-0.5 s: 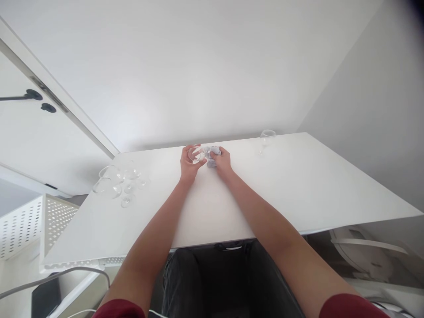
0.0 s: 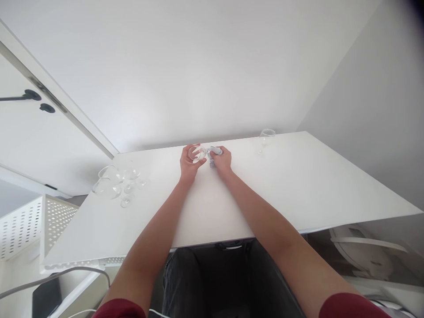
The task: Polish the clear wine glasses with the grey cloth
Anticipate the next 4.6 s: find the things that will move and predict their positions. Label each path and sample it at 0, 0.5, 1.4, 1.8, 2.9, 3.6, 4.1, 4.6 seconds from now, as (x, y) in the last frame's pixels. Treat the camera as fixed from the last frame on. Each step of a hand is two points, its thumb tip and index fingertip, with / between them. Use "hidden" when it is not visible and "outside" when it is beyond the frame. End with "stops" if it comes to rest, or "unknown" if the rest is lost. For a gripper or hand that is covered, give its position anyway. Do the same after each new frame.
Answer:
grey cloth: (215, 155) (201, 162) (209, 174) (228, 167) (214, 155) (209, 158) (204, 160) (210, 152)
clear wine glass: (197, 154) (190, 150) (224, 143) (251, 139) stops
clear wine glass: (131, 173) (131, 173) (131, 173) (131, 173) (131, 173) (127, 172) (200, 144) (183, 149)
left hand: (206, 158)/(194, 147) (197, 152)/(186, 143) (198, 152)/(190, 146) (196, 151)/(195, 150) (192, 150)/(196, 155) (187, 151)/(192, 158) (191, 150)/(193, 146) (178, 149)/(183, 144)
right hand: (210, 152)/(213, 151) (204, 165)/(197, 162) (207, 171)/(209, 165) (227, 165)/(230, 162) (216, 159)/(215, 158) (131, 177)/(129, 173) (202, 145)/(205, 150) (209, 148)/(213, 145)

